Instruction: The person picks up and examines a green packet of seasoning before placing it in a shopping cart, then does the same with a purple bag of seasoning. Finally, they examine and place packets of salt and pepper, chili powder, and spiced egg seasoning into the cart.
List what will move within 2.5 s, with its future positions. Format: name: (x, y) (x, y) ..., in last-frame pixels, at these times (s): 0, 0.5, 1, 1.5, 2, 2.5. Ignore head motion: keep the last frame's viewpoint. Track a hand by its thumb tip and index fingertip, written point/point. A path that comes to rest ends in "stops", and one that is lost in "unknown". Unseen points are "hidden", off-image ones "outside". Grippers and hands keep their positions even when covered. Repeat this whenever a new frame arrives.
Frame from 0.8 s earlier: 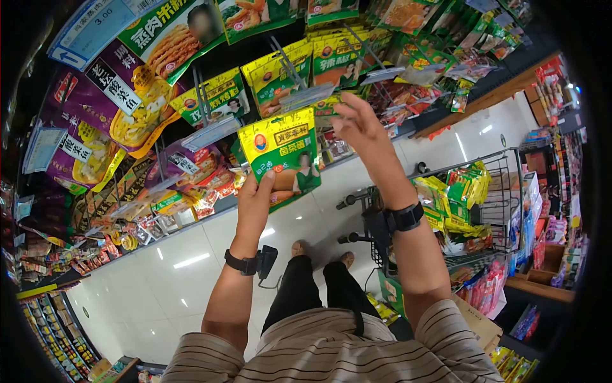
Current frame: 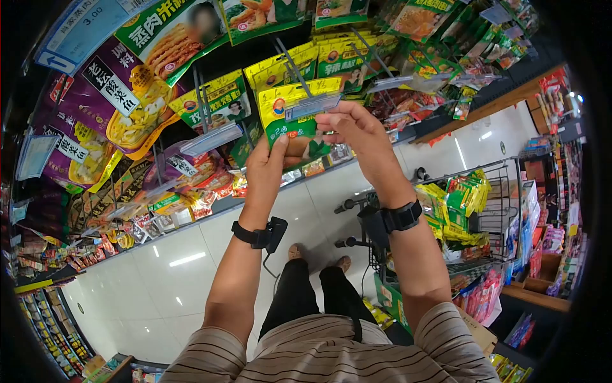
green and yellow spiced egg seasoning packet: (299, 121) (299, 120) (290, 94) (281, 79) (272, 70) (273, 69)
left hand: (284, 135)/(291, 129) (286, 135)/(294, 130) (287, 104)/(284, 95) (264, 74)/(261, 74) (266, 79)/(261, 86) (224, 125)/(218, 115)
right hand: (337, 116)/(328, 110) (335, 120)/(325, 114) (347, 120)/(335, 117) (346, 174)/(336, 169) (339, 198)/(329, 195) (340, 213)/(331, 210)

